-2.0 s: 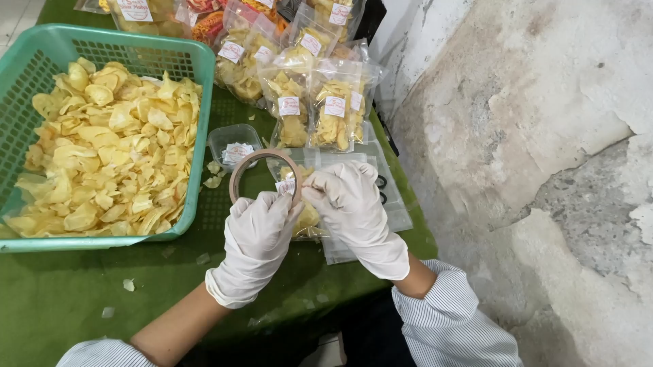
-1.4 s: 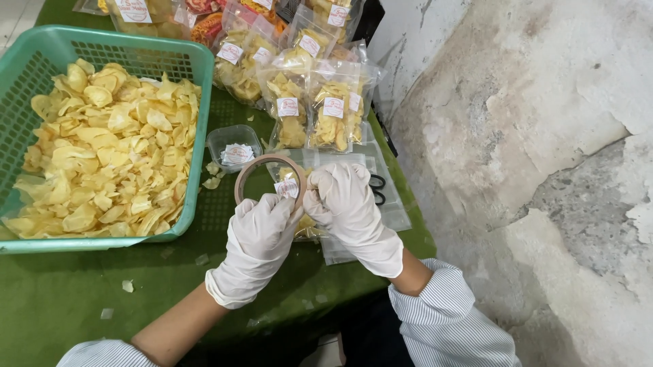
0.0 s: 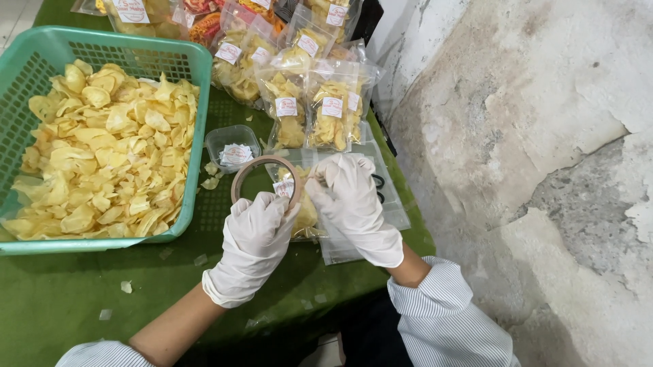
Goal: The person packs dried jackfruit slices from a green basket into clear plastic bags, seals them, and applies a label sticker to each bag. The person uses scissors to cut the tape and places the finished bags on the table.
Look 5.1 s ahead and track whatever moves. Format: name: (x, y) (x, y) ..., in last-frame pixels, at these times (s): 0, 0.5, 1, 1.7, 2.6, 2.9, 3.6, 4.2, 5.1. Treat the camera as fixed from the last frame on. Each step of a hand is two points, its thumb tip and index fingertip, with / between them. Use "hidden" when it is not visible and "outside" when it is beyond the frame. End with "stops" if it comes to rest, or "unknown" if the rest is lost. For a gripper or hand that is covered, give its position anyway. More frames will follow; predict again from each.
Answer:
roll of clear tape: (266, 187) (270, 193) (313, 234) (329, 251) (329, 249) (328, 244) (337, 232) (268, 197) (273, 188)
white label with red print: (285, 189) (285, 189) (285, 189) hidden (301, 193) stops
left hand: (290, 202)/(284, 207) (272, 190)/(268, 215) (289, 231)/(274, 256) (287, 192)/(280, 201) (290, 194)/(302, 189) (292, 175)/(297, 168) (328, 240)/(322, 243) (268, 189)/(260, 188) (269, 194)/(263, 179)
right hand: (311, 179)/(322, 185) (322, 176)/(318, 181) (344, 214)/(342, 206) (346, 238)/(345, 229) (342, 236)/(342, 230) (344, 231)/(344, 224) (344, 201)/(349, 198) (332, 186)/(336, 189) (336, 177)/(340, 162)

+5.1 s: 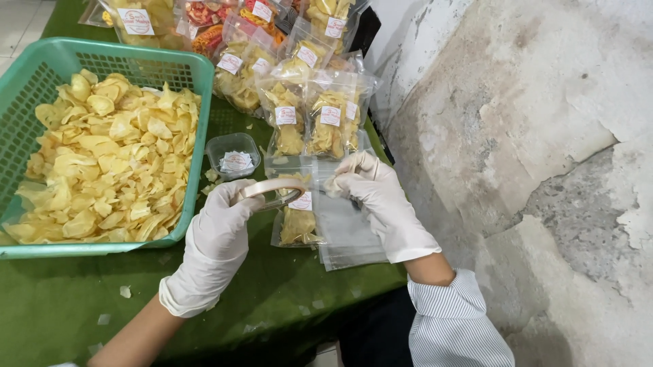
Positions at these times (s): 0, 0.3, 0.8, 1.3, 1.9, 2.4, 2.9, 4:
roll of clear tape: (271, 194) (269, 194) (257, 202) (264, 211) (239, 181) (283, 236) (255, 203) (241, 203)
left hand: (267, 200)/(262, 185) (278, 196)/(269, 177) (266, 205)/(250, 189) (298, 229)/(288, 226) (264, 211)/(258, 198) (282, 215)/(295, 247) (277, 220)/(274, 212) (268, 218)/(254, 205)
right hand: (333, 183)/(337, 168) (336, 186)/(335, 174) (316, 194)/(319, 185) (299, 219)/(294, 214) (299, 207)/(300, 201) (303, 199)/(303, 201) (294, 218)/(291, 213) (291, 219)/(294, 216)

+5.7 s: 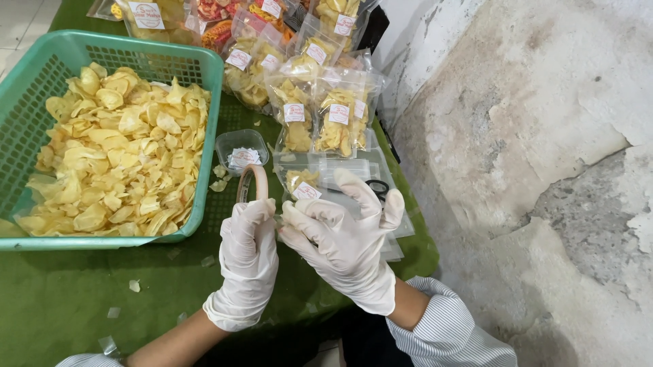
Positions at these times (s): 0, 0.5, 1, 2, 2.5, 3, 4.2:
roll of clear tape: (253, 196) (274, 205) (315, 215) (268, 178) (267, 178) (266, 170) (253, 165)
left hand: (265, 215)/(269, 204) (270, 220)/(268, 191) (302, 239)/(306, 247) (282, 171)/(294, 170) (281, 185)/(289, 182) (281, 152)/(303, 161) (286, 157)/(282, 162)
right hand: (287, 222)/(292, 206) (372, 213)/(352, 181) (347, 189)/(350, 170) (323, 192)/(322, 190) (330, 201)/(328, 197) (330, 199)/(330, 197) (311, 207)/(315, 207)

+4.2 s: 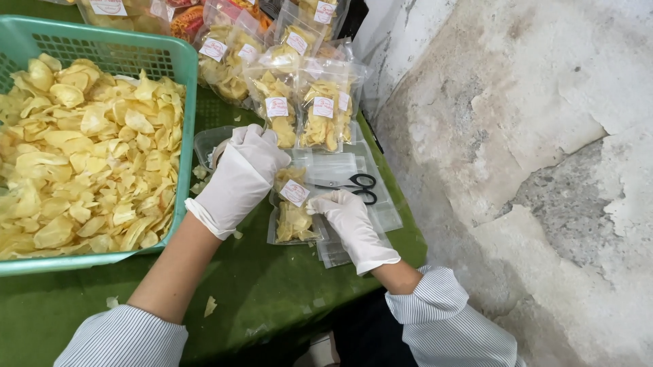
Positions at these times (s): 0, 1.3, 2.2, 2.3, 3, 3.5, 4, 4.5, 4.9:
roll of clear tape: (237, 163) (234, 187) (236, 193) (236, 193) (236, 193) (238, 193) (236, 194) (242, 190) (241, 183)
left hand: (272, 153)/(267, 159) (251, 166)/(251, 171) (297, 194)/(271, 180) (296, 193)/(271, 180) (293, 192)/(271, 181) (292, 192)/(273, 183) (287, 191)/(270, 184) (252, 176)/(245, 169) (255, 174)/(253, 174)
right hand: (302, 205)/(306, 205) (307, 199)/(308, 199) (316, 195)/(317, 194) (327, 187)/(329, 186) (321, 185)/(328, 177) (314, 190)/(318, 181) (310, 189)/(312, 180) (292, 197)/(289, 186) (289, 199)/(285, 187)

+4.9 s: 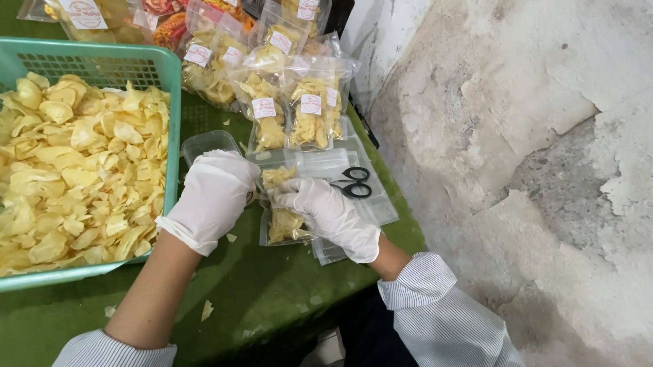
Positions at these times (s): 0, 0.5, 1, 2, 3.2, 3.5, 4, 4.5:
roll of clear tape: (230, 187) (231, 188) (225, 190) (224, 190) (222, 189) (220, 189) (211, 195) (208, 204)
black-handled scissors: (343, 182) (343, 182) (340, 182) (347, 173) (286, 204) (287, 204) (284, 208) (338, 180)
left hand: (243, 176)/(242, 176) (237, 181)/(240, 182) (249, 168)/(239, 174) (236, 179)/(236, 174) (246, 187)/(242, 186) (251, 188)/(243, 185) (234, 181)/(230, 184) (234, 173)/(230, 177)
right hand: (276, 199)/(273, 187) (270, 198)/(277, 203) (351, 183)/(348, 174) (356, 200)/(373, 165) (307, 228)/(295, 167) (323, 223)/(316, 201) (305, 234)/(319, 205) (350, 201)/(366, 182)

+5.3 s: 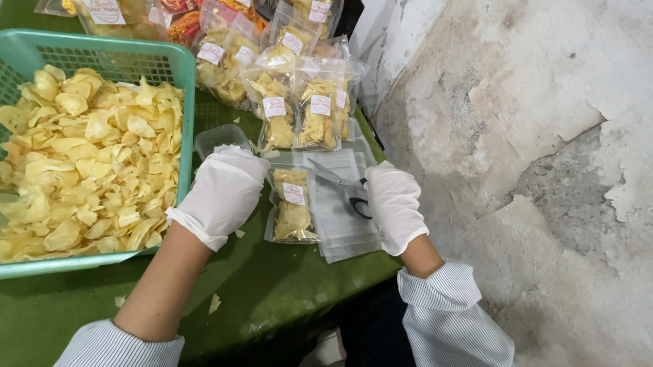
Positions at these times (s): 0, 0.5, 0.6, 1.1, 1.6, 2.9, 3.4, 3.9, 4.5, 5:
clear bag of jackfruit slices: (293, 199) (295, 198) (293, 198) (293, 194) (302, 177) (329, 161) (336, 161) (339, 158) (342, 158) (345, 155)
white label with red print: (294, 194) (293, 194) (292, 194) (294, 181) (299, 182) (338, 172) (341, 173) stops
left hand: (250, 181)/(251, 181) (253, 196)/(260, 203) (253, 197)/(260, 202) (246, 187)/(251, 187) (272, 120)/(257, 117) (319, 158)/(313, 168) (320, 165)/(312, 153) (341, 172)/(329, 163) (342, 170)/(332, 168) (351, 171)/(343, 168)
right hand: (341, 183)/(354, 190) (300, 215)/(314, 188) (304, 216)/(316, 184) (317, 200)/(314, 184) (331, 181)/(334, 151) (335, 167)/(330, 161) (338, 167)/(339, 164) (338, 171)/(342, 165) (339, 172)/(344, 161) (337, 170)/(344, 154)

